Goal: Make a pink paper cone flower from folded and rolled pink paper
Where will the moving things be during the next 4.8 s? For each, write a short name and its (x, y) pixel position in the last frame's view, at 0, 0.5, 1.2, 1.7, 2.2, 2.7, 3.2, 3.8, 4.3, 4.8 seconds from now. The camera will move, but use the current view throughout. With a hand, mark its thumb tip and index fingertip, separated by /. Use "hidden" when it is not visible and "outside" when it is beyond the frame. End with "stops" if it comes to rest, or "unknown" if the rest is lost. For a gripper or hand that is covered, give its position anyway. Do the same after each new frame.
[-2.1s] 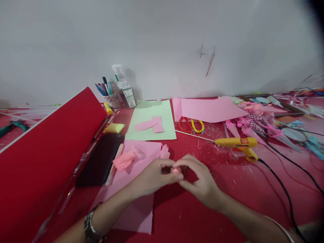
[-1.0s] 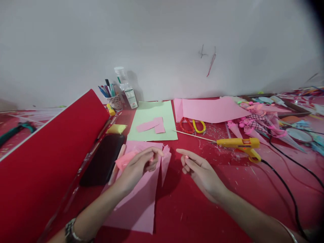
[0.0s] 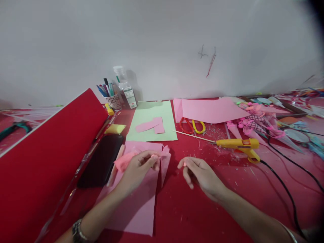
pink paper cone with swirled top: (165, 163) (165, 163) (165, 163) (165, 163) (165, 163) (165, 163) (165, 163) (173, 164) (173, 181) (172, 181)
small peach-pink clay ball: (185, 164) (186, 162) (188, 157) (191, 157) (192, 156) (187, 160) (182, 164) (191, 152) (181, 164) (180, 167)
left hand: (157, 156)/(158, 161) (155, 155)/(157, 161) (152, 153)/(156, 153) (150, 154)/(153, 157) (151, 154)/(154, 160) (152, 157)/(155, 161) (161, 162)/(160, 155) (171, 171)/(173, 167) (180, 186)/(174, 182) (179, 186)/(174, 183)
right hand: (184, 159)/(178, 166) (185, 159)/(181, 164) (188, 155)/(182, 159) (190, 154)/(186, 161) (191, 153)/(191, 160) (187, 157)/(187, 158) (182, 164)/(178, 165) (191, 155)/(187, 148) (185, 166)/(180, 163) (184, 170)/(178, 167)

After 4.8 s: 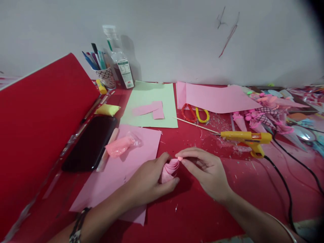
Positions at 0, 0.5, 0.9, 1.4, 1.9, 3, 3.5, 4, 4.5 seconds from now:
pink paper cone with swirled top: (169, 172) (169, 172) (169, 170) (173, 173) (166, 173) (166, 173) (173, 167) (165, 156) (169, 161)
lump of peach-pink clay: hidden hidden hidden (156, 153) (165, 161) (166, 162) hidden hidden hidden
small peach-pink clay ball: (180, 159) (178, 160) (179, 157) (181, 150) (171, 149) (171, 149) (173, 143) (174, 137) (179, 141)
left hand: (176, 178)/(171, 173) (176, 178)/(169, 175) (177, 177)/(172, 171) (159, 158)/(168, 144) (169, 162)/(172, 144) (169, 167)/(177, 160) (173, 174)/(171, 165) (171, 161)/(170, 166) (176, 166)/(181, 160)
right hand: (184, 161)/(178, 158) (183, 163)/(176, 159) (181, 166)/(177, 148) (179, 158)/(174, 146) (179, 159)/(174, 149) (191, 147)/(187, 146) (189, 150)/(185, 145) (193, 146)/(192, 150) (188, 155)/(187, 153)

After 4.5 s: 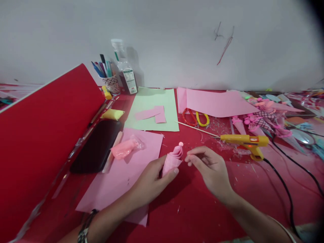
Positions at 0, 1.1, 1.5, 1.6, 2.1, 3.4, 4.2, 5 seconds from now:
pink paper cone with swirled top: (172, 163) (173, 163) (173, 163) (173, 163) (173, 163) (180, 162) (176, 179) (174, 170)
small peach-pink clay ball: (181, 144) (182, 145) (182, 145) (182, 145) (182, 144) (190, 148) (180, 153) (178, 150)
left hand: (178, 167)/(183, 162) (178, 167)/(184, 157) (178, 167)/(185, 158) (177, 166)/(184, 162) (177, 166)/(181, 168) (177, 168)/(171, 171) (162, 156)/(163, 169) (172, 177)/(182, 157)
right hand: (190, 156)/(188, 155) (190, 159)/(186, 154) (189, 161)/(186, 157) (188, 162)/(185, 160) (187, 164)/(183, 162) (180, 165)/(177, 152) (178, 171)/(175, 151) (176, 179)/(169, 174)

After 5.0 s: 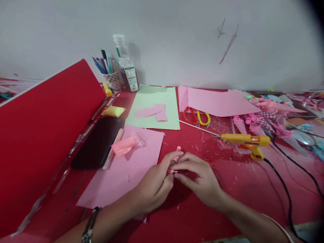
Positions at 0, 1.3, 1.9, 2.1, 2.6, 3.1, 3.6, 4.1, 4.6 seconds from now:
pink paper cone with swirled top: (174, 169) (174, 169) (171, 160) (170, 160) (174, 162) (175, 164) (176, 164) (177, 171) (177, 171)
lump of peach-pink clay: (173, 171) hidden hidden hidden hidden hidden hidden (155, 159) (160, 162)
left hand: (172, 175)/(183, 155) (175, 166)/(171, 153) (167, 168)/(164, 165) (166, 168)/(163, 165) (169, 170)/(166, 165) (171, 171)/(169, 168) (175, 171)/(169, 163) (168, 160)/(168, 165) (169, 156)/(171, 164)
right hand: (177, 176)/(170, 172) (192, 150)/(185, 154) (187, 153)/(185, 152) (191, 151)/(184, 148) (185, 158)/(182, 156) (181, 161)/(178, 160) (185, 158)/(180, 156) (190, 153)/(186, 153) (192, 156)/(188, 157)

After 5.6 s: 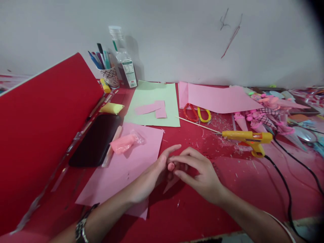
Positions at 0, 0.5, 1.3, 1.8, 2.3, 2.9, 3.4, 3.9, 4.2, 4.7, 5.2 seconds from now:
pink paper cone with swirled top: (173, 180) (173, 180) (182, 172) (182, 164) (169, 142) (176, 148) (188, 159) (184, 162) (179, 166) (175, 157) (176, 157)
small peach-pink clay ball: hidden hidden (189, 151) (183, 137) (177, 122) (187, 128) (206, 144) (199, 147) (196, 150) (183, 138) (184, 139)
left hand: (167, 152)/(180, 147) (180, 169)/(185, 150) (184, 179)/(175, 163) (172, 171)/(173, 166) (169, 153)/(169, 165) (174, 159)/(177, 168) (178, 169)/(167, 188) (182, 172)/(175, 186) (184, 175)/(180, 181) (175, 164)/(172, 181) (176, 164)/(172, 182)
right hand: (177, 172)/(170, 163) (178, 169)/(174, 169) (194, 151)/(194, 156) (191, 150)/(187, 145) (196, 145)/(191, 143) (198, 144)/(193, 137) (201, 145)/(197, 134) (199, 150)/(189, 141) (194, 152)/(186, 143) (197, 147)/(194, 147) (194, 149)/(192, 147)

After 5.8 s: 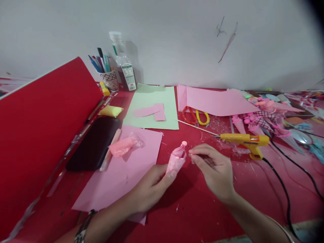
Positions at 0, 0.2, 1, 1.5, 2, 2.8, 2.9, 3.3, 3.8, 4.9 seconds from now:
pink paper cone with swirled top: (176, 162) (176, 163) (176, 163) (177, 165) (189, 170) (184, 180) (184, 180) (184, 180) (184, 180) (183, 172)
lump of peach-pink clay: hidden hidden hidden hidden (158, 159) (168, 160) (171, 164) (173, 167) (167, 168) hidden
small peach-pink clay ball: (184, 144) (186, 145) (186, 145) (185, 146) (185, 146) (178, 149) stops
left hand: (177, 170)/(170, 187) (178, 171)/(173, 187) (176, 172)/(173, 185) (177, 174)/(174, 191) (162, 159)/(167, 160) (170, 163)/(173, 145) (173, 167)/(177, 147) (175, 171)/(179, 149) (172, 167)/(178, 155) (183, 179)/(175, 166)
right hand: (192, 156)/(189, 154) (191, 159)/(188, 157) (190, 159)/(183, 158) (194, 159)/(191, 145) (181, 162)/(180, 141) (183, 165)/(176, 154) (179, 171)/(172, 161) (179, 170)/(174, 167) (187, 156)/(184, 158) (191, 148)/(191, 150)

